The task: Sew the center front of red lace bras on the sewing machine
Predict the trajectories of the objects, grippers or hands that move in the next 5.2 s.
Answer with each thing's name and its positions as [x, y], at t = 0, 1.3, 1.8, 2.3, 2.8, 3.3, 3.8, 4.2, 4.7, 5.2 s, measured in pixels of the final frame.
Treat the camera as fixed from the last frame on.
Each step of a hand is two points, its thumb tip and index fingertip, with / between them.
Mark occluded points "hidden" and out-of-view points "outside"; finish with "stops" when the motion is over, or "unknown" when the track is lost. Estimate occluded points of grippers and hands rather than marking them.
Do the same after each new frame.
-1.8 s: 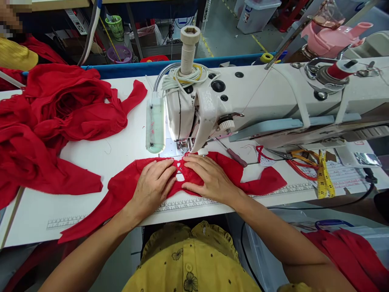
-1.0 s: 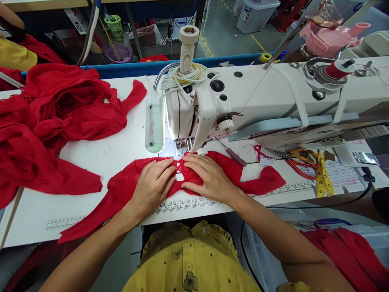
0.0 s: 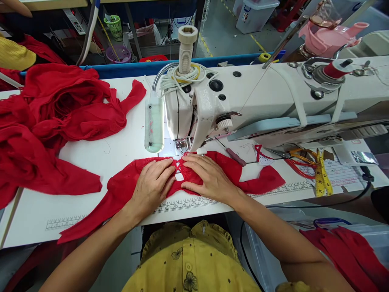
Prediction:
left hand: [173, 176]/[177, 169] [173, 177]/[177, 169] [173, 176]/[177, 169] [173, 177]/[176, 169] [172, 177]/[177, 169] [171, 178]/[176, 170] [173, 179]/[178, 173] [171, 178]/[176, 174] [171, 169]/[168, 158] [171, 170]/[165, 169]
right hand: [182, 184]/[180, 163] [183, 184]/[181, 164] [182, 185]/[181, 164] [182, 185]/[182, 165] [183, 181]/[181, 165] [181, 178]/[178, 174] [231, 155]/[223, 152] [238, 151]/[233, 143] [233, 144]/[220, 137] [230, 142]/[222, 140]

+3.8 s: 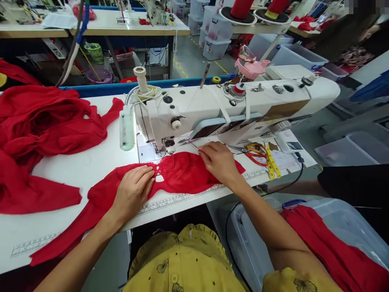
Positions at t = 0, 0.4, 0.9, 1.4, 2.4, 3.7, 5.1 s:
pink-handled thread snips: [190, 141] [190, 141] [185, 141] [187, 139] [172, 175] [171, 172] [170, 173]
left hand: [153, 179]/[157, 174] [151, 178]/[155, 175] [151, 172]/[149, 162] [152, 173]/[146, 172] [162, 174]/[156, 180] [159, 173]/[156, 176] [158, 171]/[155, 176]
right hand: [200, 152]/[194, 152] [207, 150]/[203, 145] [201, 144]/[192, 140] [200, 143]/[195, 143] [163, 178]/[168, 181] [165, 174]/[168, 179] [164, 174]/[165, 176]

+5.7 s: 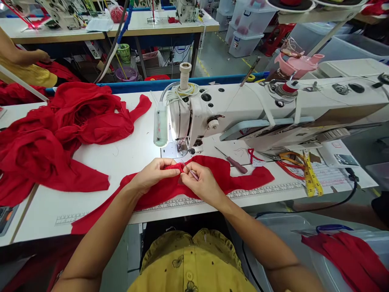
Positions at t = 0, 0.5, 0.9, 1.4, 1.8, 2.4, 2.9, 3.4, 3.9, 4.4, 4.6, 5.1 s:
pink-handled thread snips: [192, 173] [189, 175] [186, 176] [185, 176] [184, 176] [184, 176] [184, 175] [184, 176] [185, 176] [185, 176] [184, 176] [192, 174]

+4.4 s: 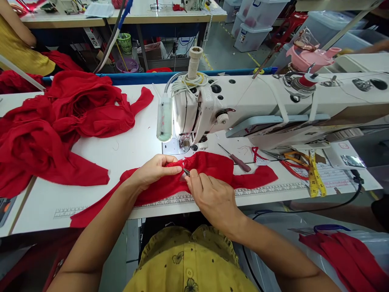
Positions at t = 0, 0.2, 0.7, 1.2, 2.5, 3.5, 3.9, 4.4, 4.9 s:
pink-handled thread snips: [187, 173] [187, 173] [195, 171] [194, 169] [185, 174] [193, 170] [184, 167] stops
left hand: [186, 172]/[178, 174] [187, 171]/[177, 175] [187, 171]/[181, 174] [185, 169]/[180, 173] [172, 177]/[180, 167] [180, 164]/[175, 162] [176, 161]/[175, 159] [177, 162]/[174, 155] [177, 163]/[174, 155]
right hand: [188, 178]/[194, 172] [188, 178]/[194, 174] [186, 172]/[188, 172] [188, 169]/[190, 173] [189, 169]/[179, 166] [184, 170]/[186, 167] [184, 172]/[188, 170] [181, 172]/[188, 174] [181, 173]/[188, 176]

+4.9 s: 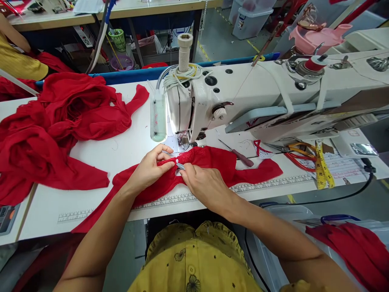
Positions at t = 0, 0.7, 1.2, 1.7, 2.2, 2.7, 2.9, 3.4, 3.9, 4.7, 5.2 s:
pink-handled thread snips: [181, 166] [187, 164] [181, 162] [187, 164] [192, 168] [184, 171] [183, 169] [181, 168] [182, 169] [181, 168] [180, 167]
left hand: [176, 162]/[173, 154] [178, 165]/[178, 154] [178, 166]/[177, 155] [181, 165]/[176, 169] [180, 164]/[176, 169] [180, 165]/[175, 171] stops
right hand: [181, 172]/[189, 175] [180, 168]/[185, 171] [184, 167]/[184, 168] [182, 166]/[186, 169] [187, 170]/[190, 167] [184, 173]/[194, 179] [184, 172]/[194, 178] [194, 173]/[191, 173] [195, 173]/[193, 180] [191, 171]/[191, 177] [193, 172]/[189, 173]

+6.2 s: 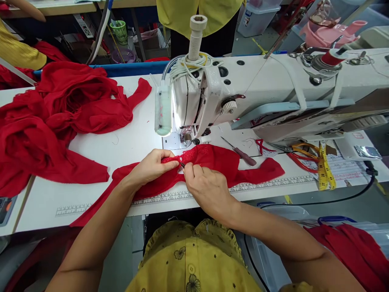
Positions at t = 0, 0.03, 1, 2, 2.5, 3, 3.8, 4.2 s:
pink-handled thread snips: [183, 165] [183, 166] [189, 161] [200, 158] [191, 164] [191, 167] [191, 156] [192, 153]
left hand: [182, 162]/[176, 168] [182, 163]/[176, 168] [180, 164]/[174, 168] [176, 154]/[171, 158] [178, 167]/[183, 163] [175, 169]/[183, 157] [176, 158]/[174, 157] [177, 156]/[169, 148]
right hand: [199, 172]/[193, 175] [199, 172]/[193, 175] [185, 164]/[192, 167] [192, 157]/[193, 164] [193, 161]/[184, 159] [197, 165]/[182, 158] [189, 156]/[180, 154] [190, 153]/[187, 145]

